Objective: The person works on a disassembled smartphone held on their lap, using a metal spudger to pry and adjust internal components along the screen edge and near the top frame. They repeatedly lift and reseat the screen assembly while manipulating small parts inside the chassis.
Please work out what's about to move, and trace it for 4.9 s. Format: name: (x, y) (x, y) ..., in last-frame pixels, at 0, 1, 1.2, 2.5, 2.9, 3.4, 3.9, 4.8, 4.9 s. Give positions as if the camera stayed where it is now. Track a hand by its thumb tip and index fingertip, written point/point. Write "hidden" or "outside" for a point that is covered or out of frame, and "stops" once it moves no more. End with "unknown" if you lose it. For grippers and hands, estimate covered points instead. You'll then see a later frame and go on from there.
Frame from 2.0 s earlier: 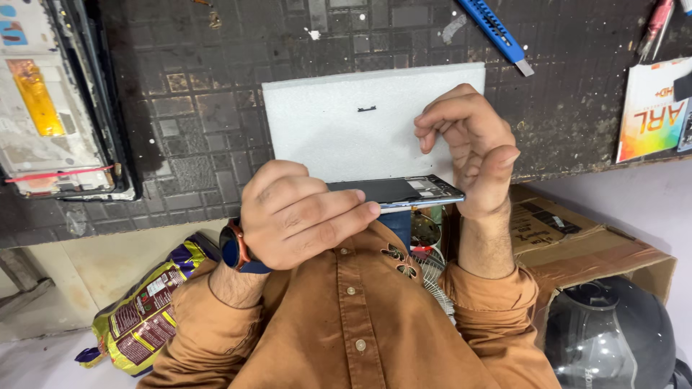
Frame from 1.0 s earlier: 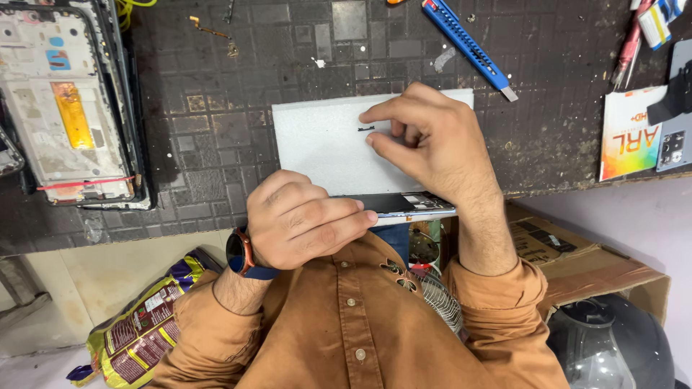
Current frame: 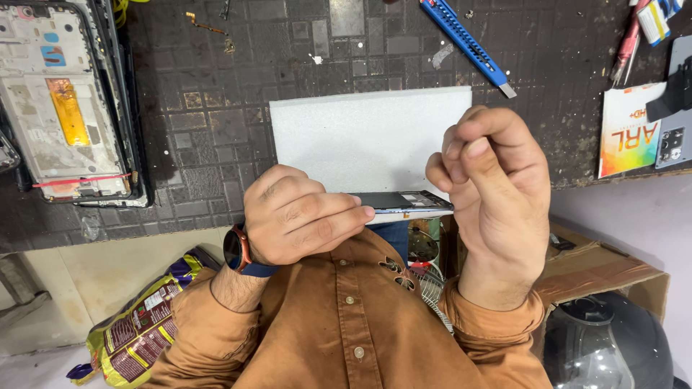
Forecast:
disassembled smartphone frame: (365, 204) (369, 200) (367, 200) (372, 170) (372, 169) (378, 171) (376, 171) (376, 166) (376, 165)
small black button strip: hidden (502, 153) (499, 159) (492, 173) (492, 178) hidden hidden hidden hidden
left hand: (368, 209)/(366, 210) (367, 207)/(368, 208) (366, 205)/(368, 207) (366, 172)/(363, 173) (367, 174)/(364, 173) (371, 178)/(366, 174) (371, 181)/(369, 175) (371, 170)/(373, 166) (371, 168)/(373, 165)
right hand: (476, 140)/(467, 136) (522, 160)/(501, 165) (518, 164)/(503, 166) (486, 167)/(509, 170) (487, 177)/(513, 177) (410, 175)/(417, 169) (404, 175)/(409, 167) (417, 173)/(406, 163) (416, 169)/(404, 164)

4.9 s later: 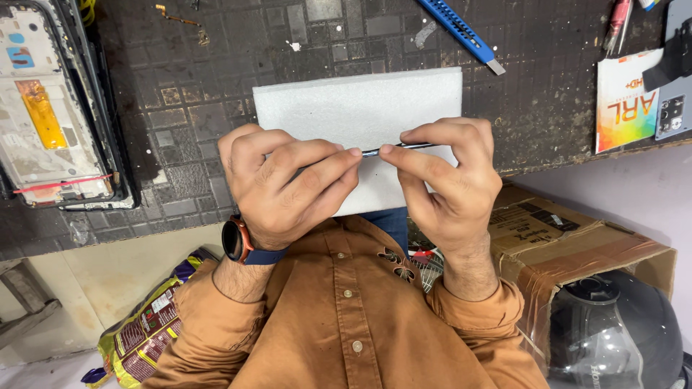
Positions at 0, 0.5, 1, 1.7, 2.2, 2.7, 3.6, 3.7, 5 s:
disassembled smartphone frame: (359, 153) (359, 154) (359, 152) (358, 154) (355, 167) (356, 166) (348, 151) (349, 145) (342, 147)
small black button strip: hidden hidden hidden (374, 119) (374, 119) (375, 117) (407, 71) (410, 73) (418, 81)
left hand: (355, 157)/(353, 153) (355, 157)/(354, 155) (355, 156)/(354, 151) (353, 152)/(348, 149) (357, 179)/(353, 178) (355, 180)/(353, 179) (346, 156)/(347, 149) (343, 147)/(344, 137) (337, 129)/(331, 117)
right hand: (402, 156)/(387, 151) (399, 144)/(399, 145) (403, 148)/(379, 144) (395, 142)/(403, 138) (443, 98)/(439, 91) (375, 126)/(379, 111) (411, 72)/(402, 55) (414, 72)/(401, 58) (421, 70)/(414, 63)

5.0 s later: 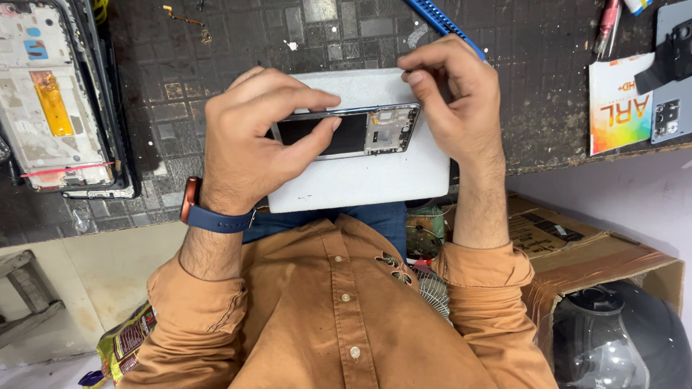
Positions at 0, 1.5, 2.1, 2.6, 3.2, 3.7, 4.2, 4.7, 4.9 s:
disassembled smartphone frame: (335, 134) (326, 121) stops
small black button strip: (407, 72) hidden hidden (370, 110) (377, 114) (365, 124) (390, 122) (419, 120) (423, 128)
left hand: (331, 117)/(325, 104) (331, 138)/(316, 138) (327, 151)/(322, 140) (322, 156)/(325, 143) (325, 157)/(325, 142) (325, 151)/(325, 138) (328, 152)/(325, 141) (325, 149)/(325, 141) (332, 147)/(329, 138)
right hand: (412, 68)/(406, 61) (458, 74)/(470, 70) (383, 151)/(376, 134) (393, 134)/(411, 132) (396, 148)/(415, 142) (386, 148)/(403, 145) (396, 147)/(395, 141) (436, 139)/(462, 140) (445, 146)/(465, 153)

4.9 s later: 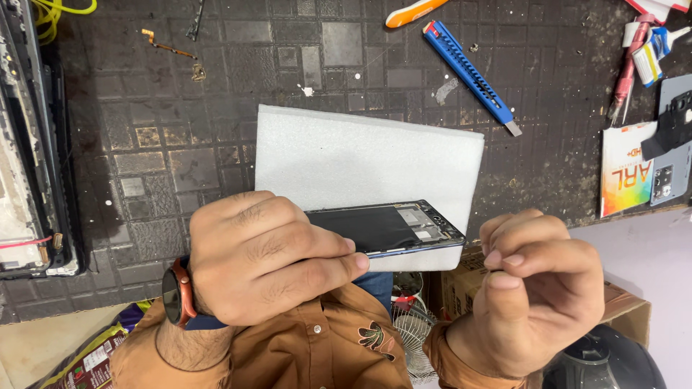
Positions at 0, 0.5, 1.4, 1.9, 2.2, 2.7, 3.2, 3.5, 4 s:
disassembled smartphone frame: (357, 232) (356, 232) (341, 234) (347, 235) (346, 235) (351, 234) stops
small black button strip: (494, 270) (491, 266) (412, 243) (400, 246) (408, 242) hidden hidden hidden hidden
left hand: (364, 265)/(360, 253) (361, 264)/(352, 257) (357, 267)/(353, 258) (359, 263)/(349, 259) (362, 261)/(349, 257) (362, 261)/(349, 258) (362, 255)/(348, 258) (366, 252)/(346, 258) (367, 245)/(343, 254)
right hand: (498, 266)/(512, 266) (506, 265)/(506, 257) (423, 231)/(435, 234) (406, 234)/(424, 239) (414, 229)/(431, 237) (405, 231)/(413, 242) (399, 241)/(406, 238) (400, 238)/(406, 242) (395, 232)/(409, 233)

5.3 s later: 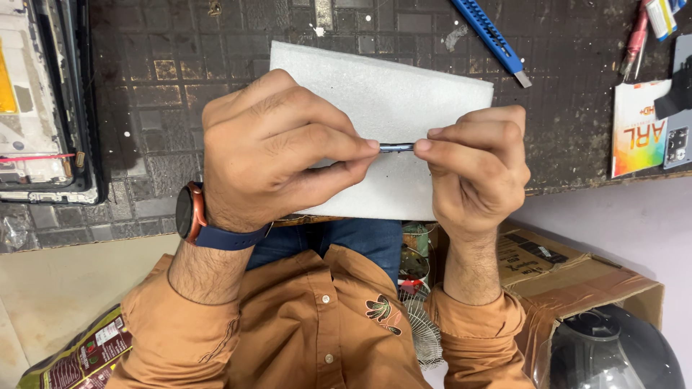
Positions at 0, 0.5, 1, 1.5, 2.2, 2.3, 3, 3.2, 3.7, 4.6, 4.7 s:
disassembled smartphone frame: (373, 148) (375, 146) (373, 146) (365, 138) (360, 139) (359, 139) (361, 142) (358, 141) stops
left hand: (375, 145)/(361, 144) (375, 140)/(362, 142) (376, 141)/(363, 142) (369, 131)/(363, 129) (360, 114)/(367, 94) (357, 117)/(372, 91) (361, 117)/(383, 91) (360, 117)/(374, 95) (359, 117)/(366, 95) (351, 113)/(356, 92) (353, 110)/(358, 89)
right hand: (419, 134)/(420, 144) (419, 136)/(421, 143) (422, 139)/(406, 145) (430, 136)/(455, 103) (433, 113)/(442, 102) (431, 109)/(437, 107) (430, 112)/(433, 112) (427, 112)/(431, 112) (432, 111)/(429, 111) (582, 193)/(593, 188) (538, 204)/(548, 196)

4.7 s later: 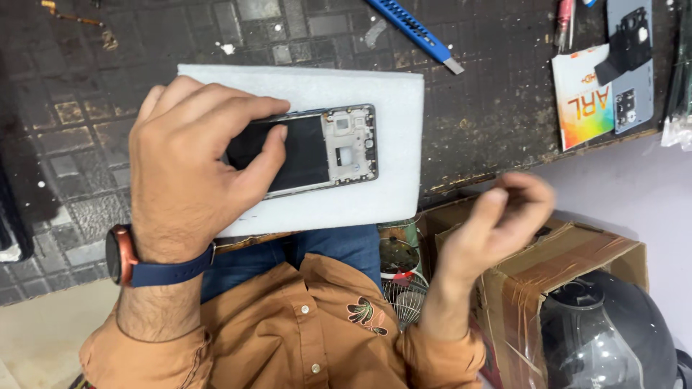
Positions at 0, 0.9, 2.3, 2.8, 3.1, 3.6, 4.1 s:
disassembled smartphone frame: (287, 153) (210, 165) (275, 180) (297, 171) (294, 175) (289, 175) (289, 171)
white foam sheet: (305, 150) (251, 141) (299, 163) (327, 157) stops
left hand: (279, 128)/(278, 107) (183, 135)/(178, 121) (254, 153)/(245, 135) (273, 147)/(264, 112) (278, 147)/(270, 117) (272, 150)/(269, 125) (272, 155)/(274, 117)
right hand: (494, 190)/(503, 181) (341, 236)/(360, 226) (401, 229)/(418, 221) (429, 202)/(437, 190) (553, 88)/(567, 69) (553, 24)/(563, 32) (590, 28)/(573, 40)

